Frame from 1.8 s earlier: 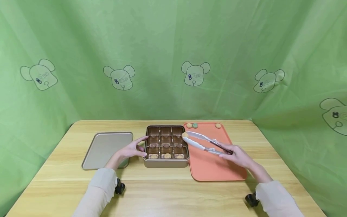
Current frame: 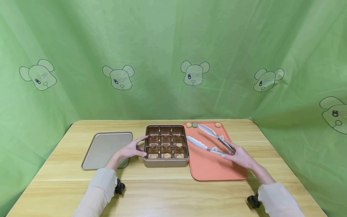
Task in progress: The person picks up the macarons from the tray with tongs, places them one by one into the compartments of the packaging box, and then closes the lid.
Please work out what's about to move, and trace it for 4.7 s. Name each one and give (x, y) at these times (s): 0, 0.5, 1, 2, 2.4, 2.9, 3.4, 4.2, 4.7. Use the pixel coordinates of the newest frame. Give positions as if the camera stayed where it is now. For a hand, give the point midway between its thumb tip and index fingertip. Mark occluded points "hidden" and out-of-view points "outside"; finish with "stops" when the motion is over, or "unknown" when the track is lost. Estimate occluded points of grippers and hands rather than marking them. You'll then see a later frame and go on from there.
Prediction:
white-tipped metal tongs: (211, 141) (211, 140) (206, 137) (204, 136) (203, 136) (201, 136) (203, 136) (207, 136) (203, 138)
tan macaron: (189, 125) (189, 125) (189, 125) (189, 125) (189, 125) (189, 125) (189, 126) (189, 125) (180, 128)
right hand: (230, 147) (228, 143) (221, 140) (218, 140) (216, 141) (215, 140) (217, 141) (222, 139) (221, 142)

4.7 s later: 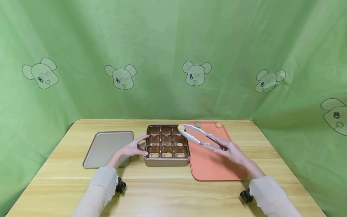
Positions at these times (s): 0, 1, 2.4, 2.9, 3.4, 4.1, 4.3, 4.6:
white-tipped metal tongs: (204, 138) (195, 144) (215, 136) (223, 138) (222, 138) (225, 136) stops
tan macaron: (181, 128) (170, 138) (167, 144) stops
right hand: (221, 143) (212, 146) (231, 141) (237, 146) stops

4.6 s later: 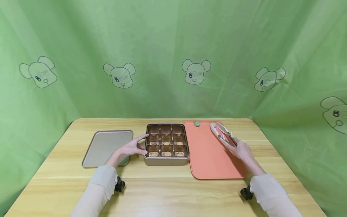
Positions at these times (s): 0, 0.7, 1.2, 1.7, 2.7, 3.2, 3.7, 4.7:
white-tipped metal tongs: (224, 135) (219, 132) (202, 138) (189, 141) (177, 141) (183, 137) (197, 129) (211, 135)
tan macaron: (213, 125) (203, 116) (179, 128) (166, 133) (153, 143) stops
right hand: (236, 142) (234, 138) (220, 144) (209, 144) (197, 143) (200, 140) (213, 134) (224, 140)

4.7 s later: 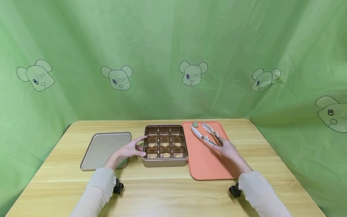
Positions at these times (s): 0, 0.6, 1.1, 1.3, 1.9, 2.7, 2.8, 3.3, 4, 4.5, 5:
white-tipped metal tongs: (209, 136) (208, 135) (209, 134) (209, 134) (208, 136) (203, 136) (202, 136) (203, 136) (209, 137) (218, 137) (227, 135)
green macaron: (195, 125) (195, 124) (195, 125) (194, 124) (187, 125) (182, 127) (181, 127) (177, 135) stops
right hand: (222, 141) (221, 137) (222, 137) (223, 138) (224, 140) (221, 140) (220, 140) (220, 140) (224, 143) (234, 142) (240, 141)

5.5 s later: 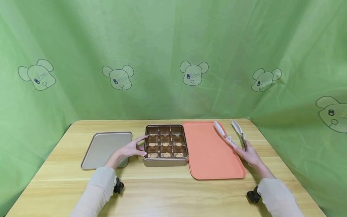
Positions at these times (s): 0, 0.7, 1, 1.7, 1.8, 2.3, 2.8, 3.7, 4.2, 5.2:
white-tipped metal tongs: (234, 137) (239, 137) (241, 137) stops
left hand: (156, 144) (156, 144) (156, 144) (156, 144) (156, 144) (156, 144) (156, 144) (156, 144) (153, 142) (120, 147)
right hand: (245, 145) (249, 144) (251, 144) (252, 142) (252, 143) (251, 144) (252, 140) (226, 138) (209, 140) (178, 146)

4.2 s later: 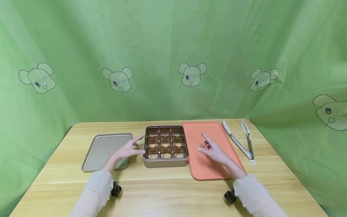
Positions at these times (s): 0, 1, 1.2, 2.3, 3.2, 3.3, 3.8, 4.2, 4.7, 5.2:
square metal box lid: (108, 152) (108, 152) (108, 152) (108, 152) (108, 152) (108, 152) (107, 151) (107, 150) (104, 142) (118, 129)
left hand: (153, 143) (120, 148) (114, 147) (94, 158) (100, 163) (101, 163) (99, 161) (97, 160) (92, 152) (105, 140)
right hand: (209, 140) (178, 146) (171, 148) (133, 159) (135, 157) (136, 157) (135, 155) (135, 155) (135, 149) (151, 140)

